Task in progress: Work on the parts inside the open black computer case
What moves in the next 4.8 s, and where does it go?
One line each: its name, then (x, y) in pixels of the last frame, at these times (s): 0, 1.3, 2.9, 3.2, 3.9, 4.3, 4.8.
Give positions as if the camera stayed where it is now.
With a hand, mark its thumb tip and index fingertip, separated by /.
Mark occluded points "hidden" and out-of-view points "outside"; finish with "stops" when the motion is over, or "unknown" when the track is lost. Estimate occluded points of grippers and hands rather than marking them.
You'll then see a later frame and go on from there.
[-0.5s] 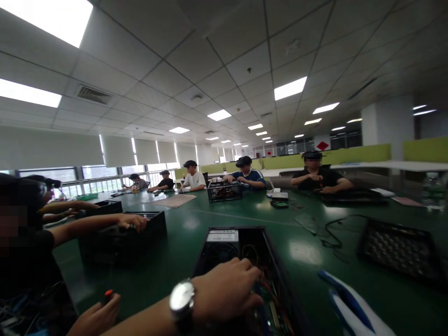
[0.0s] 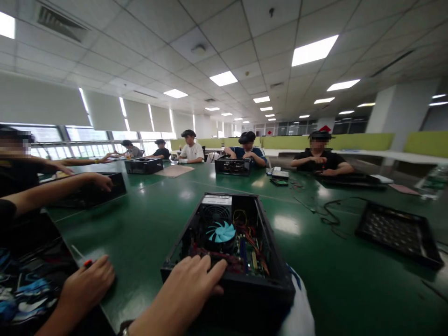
black computer case with blue fan: (225, 254) (155, 216) stops
black computer case with drive cage and orange wires: (232, 166) (232, 166) (232, 166) (242, 204) (261, 230) (278, 264) (272, 254)
left hand: (214, 290)/(223, 268) (127, 300)/(95, 306) unknown

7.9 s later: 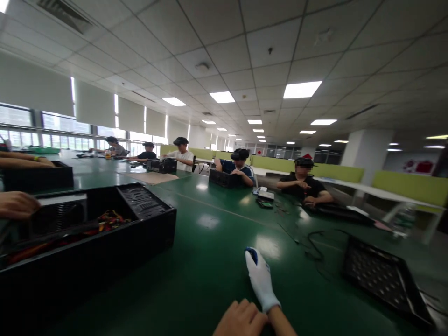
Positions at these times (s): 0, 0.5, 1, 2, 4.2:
black computer case with yellow-labelled power supply: (224, 178) (224, 178) (224, 178) (224, 178) outside
right hand: (249, 252)/(246, 251) (246, 256)/(246, 252) (235, 257)/(239, 252) (244, 275)/(238, 273) outside/(340, 329)

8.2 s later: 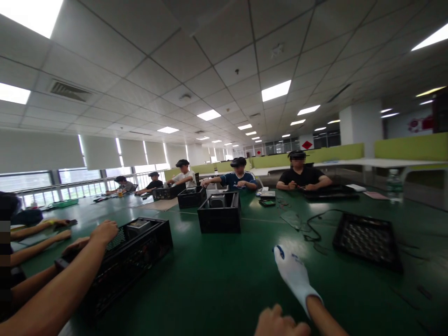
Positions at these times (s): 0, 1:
right hand: (278, 247)/(275, 253) (279, 262)/(273, 259)

